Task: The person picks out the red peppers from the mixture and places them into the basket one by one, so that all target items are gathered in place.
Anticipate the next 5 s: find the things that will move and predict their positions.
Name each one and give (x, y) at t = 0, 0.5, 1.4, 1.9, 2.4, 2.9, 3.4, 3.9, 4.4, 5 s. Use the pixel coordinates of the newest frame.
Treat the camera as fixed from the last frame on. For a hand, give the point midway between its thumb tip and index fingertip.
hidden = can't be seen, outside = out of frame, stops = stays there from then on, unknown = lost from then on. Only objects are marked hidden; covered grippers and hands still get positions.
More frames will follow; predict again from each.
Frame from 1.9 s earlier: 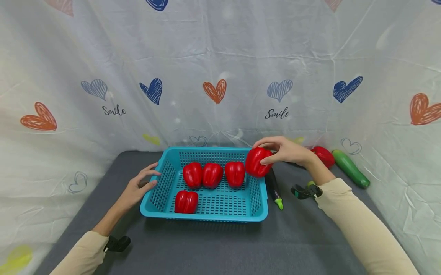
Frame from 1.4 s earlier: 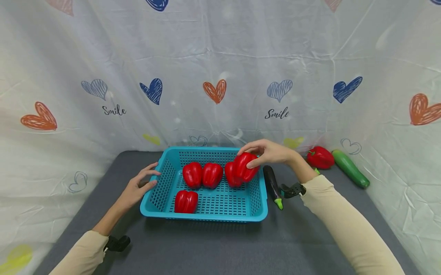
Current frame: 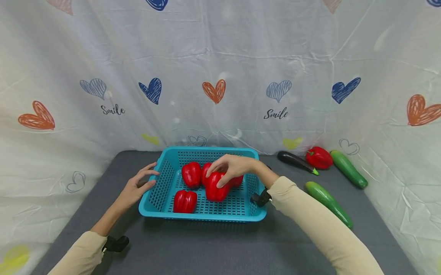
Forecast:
red bell pepper: (217, 187) (213, 195) (211, 201) stops
right hand: (211, 182) (204, 191) (203, 199) (202, 199) (205, 192) (218, 179) (238, 167) (261, 161) (282, 163) (310, 162)

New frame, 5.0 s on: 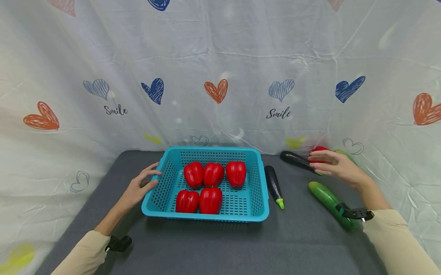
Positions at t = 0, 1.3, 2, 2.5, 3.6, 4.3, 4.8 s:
right hand: (313, 162) (325, 150) (321, 151) (319, 151) (325, 146) (326, 151) (324, 156)

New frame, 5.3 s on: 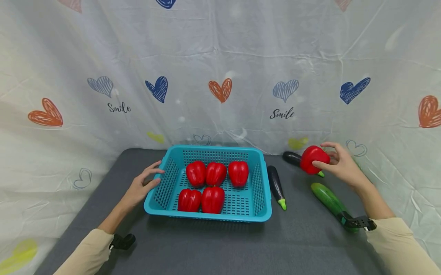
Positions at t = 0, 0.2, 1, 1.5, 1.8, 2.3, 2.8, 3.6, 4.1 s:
red bell pepper: (315, 160) (311, 161) (291, 164) (276, 163) (268, 165) (253, 169) (243, 177) (235, 193) (237, 200)
right hand: (317, 154) (310, 153) (289, 158) (274, 156) (265, 159) (250, 162) (238, 172) (228, 188) (230, 196)

